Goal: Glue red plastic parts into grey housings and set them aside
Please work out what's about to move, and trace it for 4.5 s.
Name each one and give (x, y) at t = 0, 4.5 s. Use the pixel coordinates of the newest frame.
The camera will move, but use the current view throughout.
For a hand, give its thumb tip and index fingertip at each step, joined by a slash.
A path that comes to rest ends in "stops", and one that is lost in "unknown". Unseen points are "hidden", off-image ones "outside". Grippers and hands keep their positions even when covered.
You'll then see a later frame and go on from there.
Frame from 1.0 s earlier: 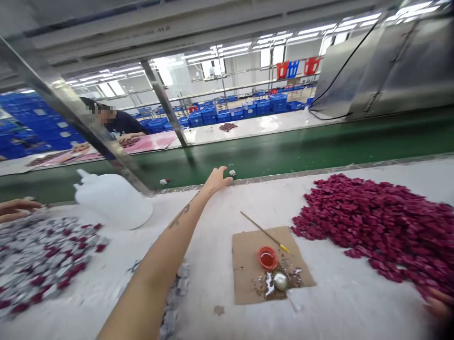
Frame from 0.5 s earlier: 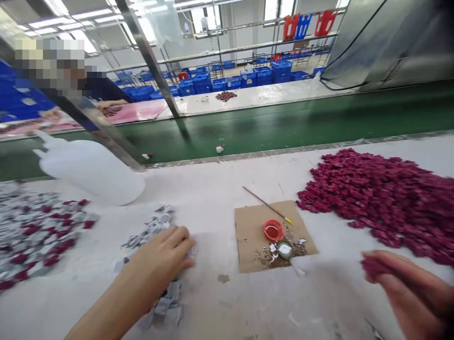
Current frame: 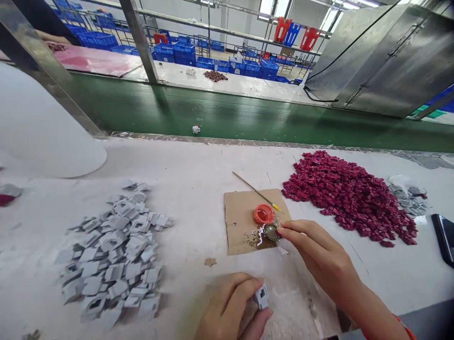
grey housing: (261, 297) (162, 133)
red plastic part: (279, 230) (168, 134)
left hand: (266, 309)/(263, 286) (264, 328)/(257, 306)
right hand: (294, 239)/(280, 233) (294, 254)/(291, 247)

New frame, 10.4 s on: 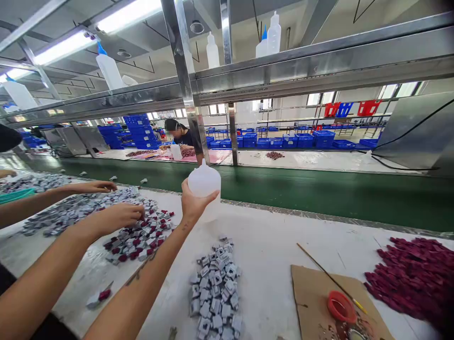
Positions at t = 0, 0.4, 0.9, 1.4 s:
pile of grey housings: (216, 291) (216, 291) (219, 297) (240, 318)
left hand: (211, 185)/(193, 175) (200, 189)/(195, 184) outside/(213, 262) (224, 328)/(231, 261)

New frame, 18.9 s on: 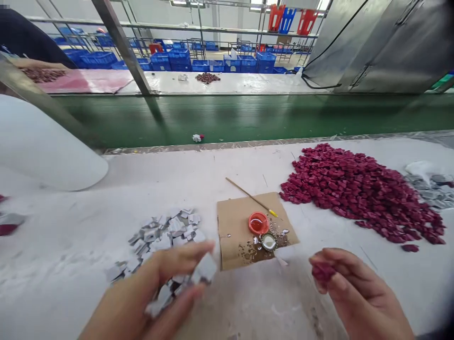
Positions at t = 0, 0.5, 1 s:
grey housing: (204, 269) (230, 299) (252, 325)
red plastic part: (323, 273) (276, 244) (267, 243)
right hand: (332, 272)/(326, 259) (290, 252)/(277, 245) (283, 249)/(262, 244)

